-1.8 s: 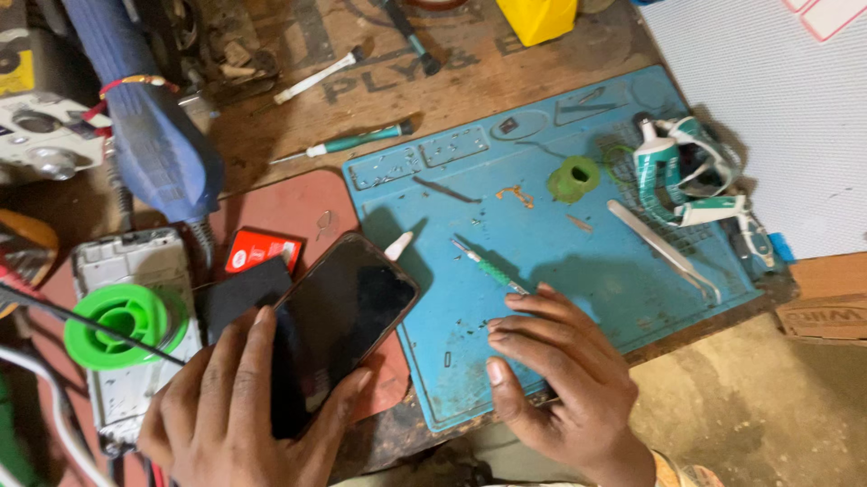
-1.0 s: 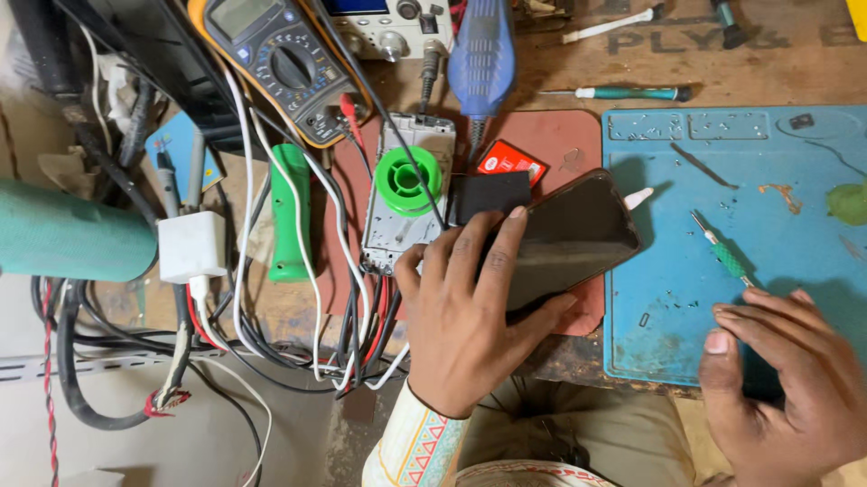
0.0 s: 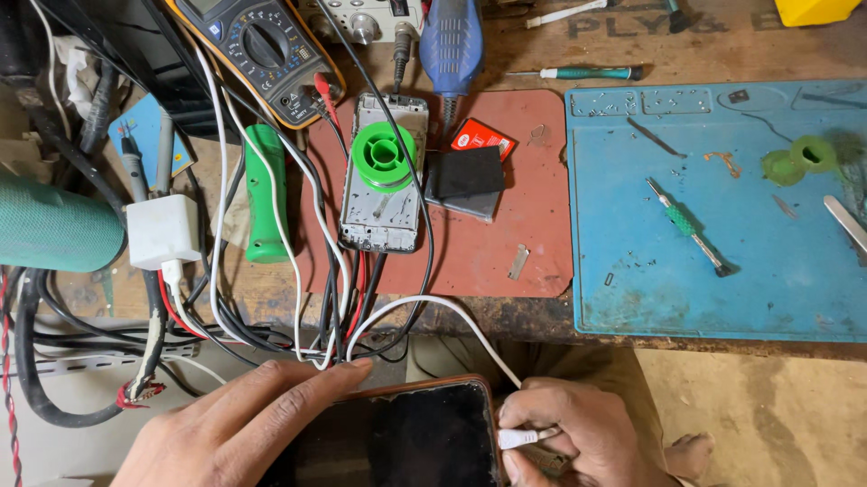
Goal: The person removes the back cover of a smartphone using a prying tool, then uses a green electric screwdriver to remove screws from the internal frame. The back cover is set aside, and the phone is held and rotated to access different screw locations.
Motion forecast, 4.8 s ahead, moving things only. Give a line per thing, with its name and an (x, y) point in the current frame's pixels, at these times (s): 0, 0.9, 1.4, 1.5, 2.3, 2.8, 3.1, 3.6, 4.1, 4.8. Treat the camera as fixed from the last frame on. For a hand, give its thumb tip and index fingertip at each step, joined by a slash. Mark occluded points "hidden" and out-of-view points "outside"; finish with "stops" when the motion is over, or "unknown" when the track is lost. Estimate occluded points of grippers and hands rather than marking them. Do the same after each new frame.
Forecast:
dark smartphone: (386, 440) (430, 430) (488, 425) (495, 427) (616, 205) (585, 181) (560, 216) (607, 238) (574, 212) (536, 201)
translucent brown phone case: (400, 433) (440, 425) (495, 419) (503, 421) (617, 203) (590, 179) (565, 216) (611, 238) (582, 212) (538, 205)
white charging cable: (467, 322) (480, 358) (480, 358) (480, 358) hidden hidden hidden hidden hidden hidden
small flat metal strip: (519, 261) (534, 256) (650, 198) stops
blue silicone work mat: (725, 210) (725, 210) (725, 210) (725, 210) (725, 210) (725, 210) (725, 210) (725, 210) (725, 210) (771, 206)
left hand: (286, 434)/(345, 363) (359, 416)/(406, 358) (425, 414)/(463, 351) (430, 405)/(476, 353) (409, 382)/(396, 354) (587, 310)/(478, 189) (603, 252)/(600, 211) (590, 295)/(648, 199) (578, 257)/(613, 222) (528, 246)/(577, 165)
right hand: (507, 443)/(513, 416) (526, 280)/(541, 252) (637, 277)/(647, 233) (584, 395)/(555, 347) (624, 300)/(642, 240) (595, 296)/(640, 232) (722, 260)/(734, 187) (705, 178)/(690, 122) (700, 209)/(714, 181) (649, 365)/(640, 331)

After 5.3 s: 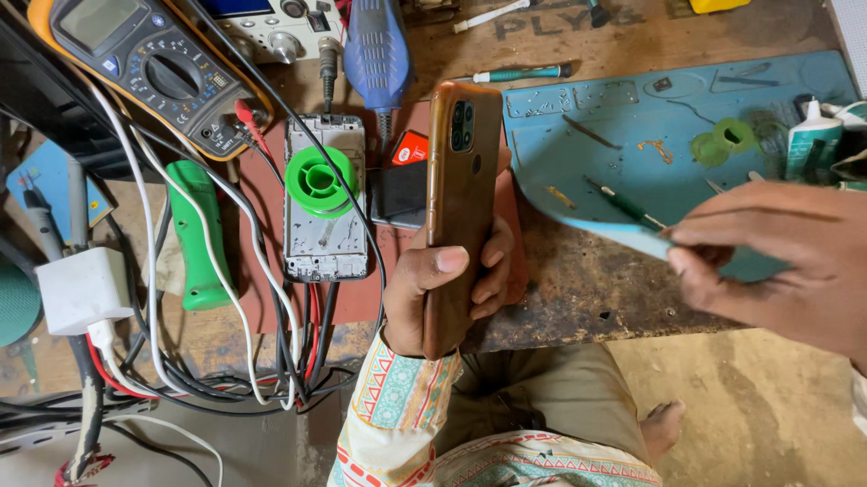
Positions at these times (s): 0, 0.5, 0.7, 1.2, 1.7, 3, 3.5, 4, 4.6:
dark smartphone: (458, 214) (460, 216) (524, 237) (575, 270) (579, 278) (552, 312) (470, 197) (451, 224) (453, 240)
translucent brown phone case: (461, 216) (461, 218) (525, 237) (586, 283) (589, 292) (551, 344) (503, 270) (607, 312) (807, 66)
dark phone back cover: hidden hidden hidden hidden hidden hidden (472, 202) (453, 228) (454, 243)
blue silicone work mat: (684, 160) (682, 191) stops
left hand: (451, 252)/(495, 231) (454, 252)/(505, 172) (530, 309)/(558, 176) (533, 363)/(550, 209) (531, 373)/(555, 228) (502, 381)/(582, 275) (469, 244)/(509, 176) (438, 230)/(480, 170) (423, 253)/(474, 179)
right hand: (680, 266)/(681, 236) (599, 340)/(598, 313) (634, 268)/(660, 212) (661, 273)/(676, 254) (684, 291)/(699, 271) (635, 302)/(661, 243) (619, 260)/(647, 223) (723, 299)/(747, 272) outside

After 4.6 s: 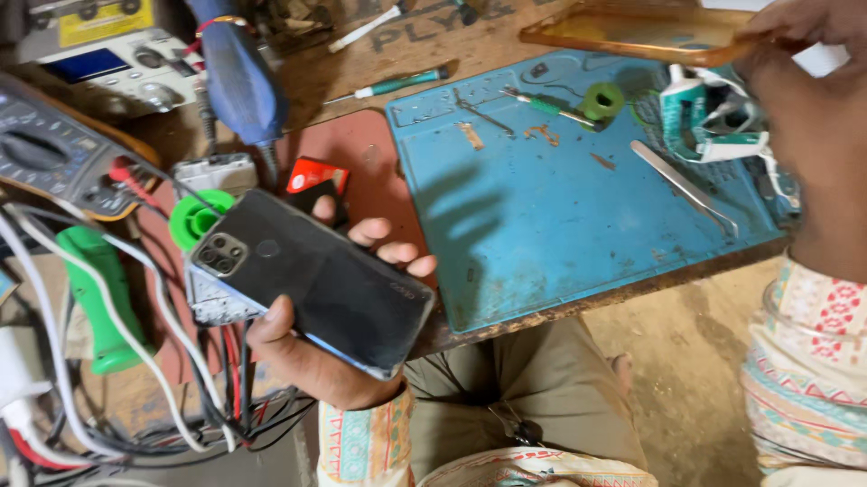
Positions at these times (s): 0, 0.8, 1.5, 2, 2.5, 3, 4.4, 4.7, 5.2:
dark smartphone: (314, 281) (288, 291) (272, 284) (286, 301) (237, 385) (308, 300) (306, 292) (318, 287) (342, 303)
translucent brown phone case: (643, 32) (566, 69) stops
dark phone back cover: (317, 284) (291, 292) (274, 286) (288, 301) (240, 385) (311, 303) (308, 294) (321, 289) (342, 308)
small metal prying blade: (601, 161) (601, 161) (601, 161) (601, 161) (601, 161) (601, 161) (601, 161) (591, 165) (592, 176)
left hand: (275, 305)/(331, 214) (253, 315)/(315, 226) (246, 314)/(304, 234) (252, 327)/(302, 241) (229, 435)/(220, 307) (223, 338)/(324, 232) (254, 338)/(307, 229) (265, 318)/(311, 219) (328, 320)/(326, 276)
right hand: (758, 78)/(769, 56) (712, 112)/(767, 13) (697, 291)/(741, 77) (737, 425)/(730, 122) (514, 389)/(522, 258) (506, 286)/(512, 259) (472, 324)/(475, 299) (592, 169)/(621, 124) (589, 190)/(622, 134)

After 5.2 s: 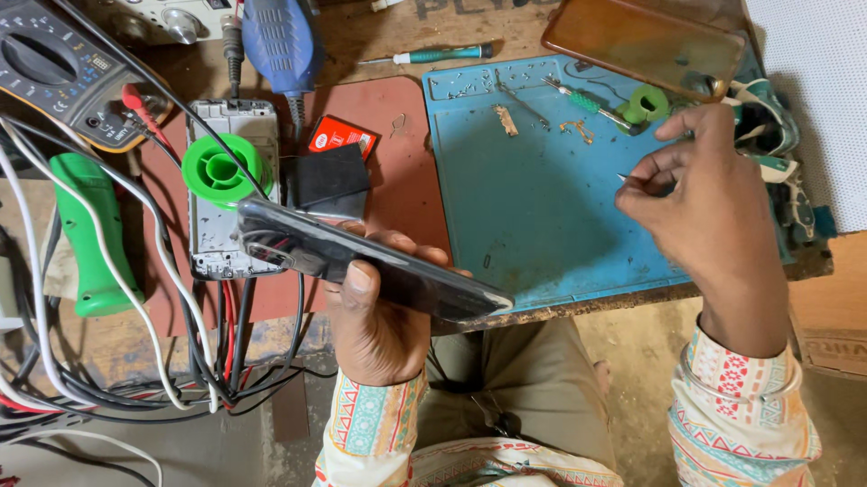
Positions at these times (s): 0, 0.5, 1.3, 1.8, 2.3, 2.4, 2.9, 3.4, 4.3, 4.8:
dark smartphone: (375, 262) (377, 264) (386, 260) (382, 259) (377, 252) (380, 253) (379, 249) (420, 221) (452, 232) (439, 253)
dark phone back cover: (375, 268) (377, 270) (384, 265) (380, 263) (377, 256) (379, 257) (376, 253) (418, 226) (452, 238) (439, 257)
small metal prying blade: (627, 179) (615, 153) (494, 287) (509, 300) (505, 286) (508, 297) (504, 310) (546, 276) (557, 231) (544, 273)
left hand: (362, 277)/(361, 233) (364, 276)/(370, 238) (391, 270)/(405, 247) (373, 262)/(381, 239) (390, 255)/(389, 233) (398, 260)/(394, 233) (376, 252)/(387, 233) (454, 220)/(341, 189) (440, 225)/(350, 191) (551, 290)/(545, 274)
right hand: (629, 190)/(674, 138) (617, 162)/(646, 132) (519, 292)/(521, 270) (523, 307)/(528, 286) (526, 310)/(521, 288) (527, 317)/(526, 291) (528, 322)/(519, 307) (554, 289)/(568, 268) (579, 248)/(582, 231) (578, 293)/(578, 270)

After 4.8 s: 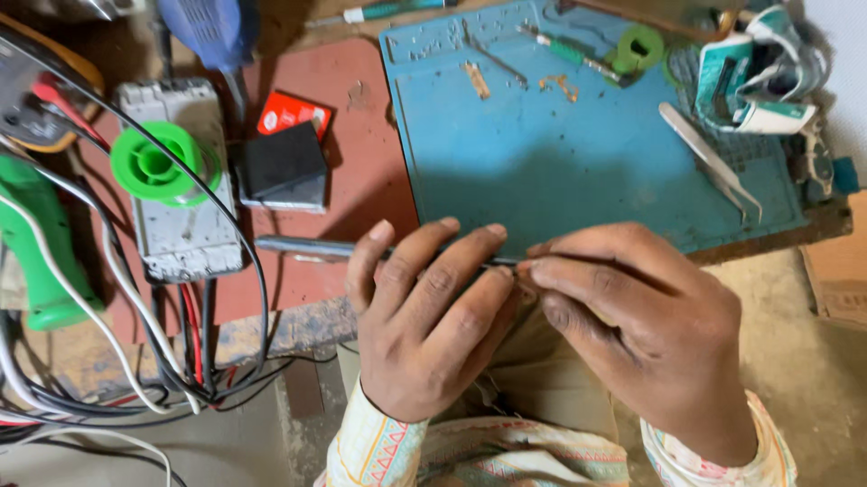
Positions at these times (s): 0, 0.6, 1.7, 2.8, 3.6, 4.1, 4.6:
dark smartphone: (386, 253) (400, 240) (408, 257) (417, 249) (407, 244) (414, 239) (423, 234)
dark phone back cover: (386, 257) (400, 245) (408, 261) (417, 255) (410, 251) (416, 248) (426, 247)
small metal prying blade: (507, 266) (516, 245) (539, 252) (520, 249) (518, 240) hidden hidden
left hand: (517, 283)/(504, 270) (519, 275)/(510, 254) (523, 272)/(505, 265) (468, 271)/(472, 243) (462, 282)/(461, 259) (422, 269)/(452, 238) (447, 260)/(408, 242)
right hand: (546, 287)/(542, 262) (559, 266)/(545, 237) (555, 276)/(548, 252) (538, 273)/(538, 241) (537, 265)/(542, 236) (541, 249)/(541, 221) (541, 237)/(543, 215)

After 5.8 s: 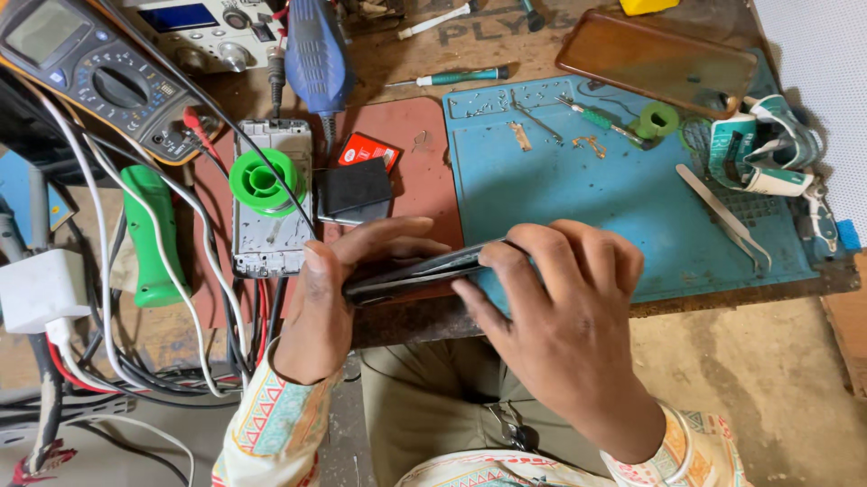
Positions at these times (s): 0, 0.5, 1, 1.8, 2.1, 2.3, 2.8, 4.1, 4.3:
dark smartphone: (440, 266) (449, 255) (457, 252) (464, 251) (464, 240) (453, 240) (452, 260) (380, 252) (323, 257)
dark phone back cover: (440, 281) (456, 264) (466, 282) (446, 315) (469, 321) (474, 325) (496, 357) (633, 253) (732, 277)
left hand: (303, 247)/(422, 228) (272, 281)/(429, 226) (365, 231)/(437, 221) (433, 276)/(448, 241) (430, 262)/(444, 233) (429, 238)/(438, 217) (396, 245)/(428, 218) (329, 225)/(358, 222) (259, 248)/(305, 252)
right hand: (466, 288)/(487, 253) (391, 318)/(378, 281) (371, 352)/(369, 338) (474, 320)/(456, 298) (482, 337)/(462, 312) (488, 338)/(469, 316) (526, 337)/(519, 319) (630, 261)/(636, 239) (798, 268)/(792, 246)

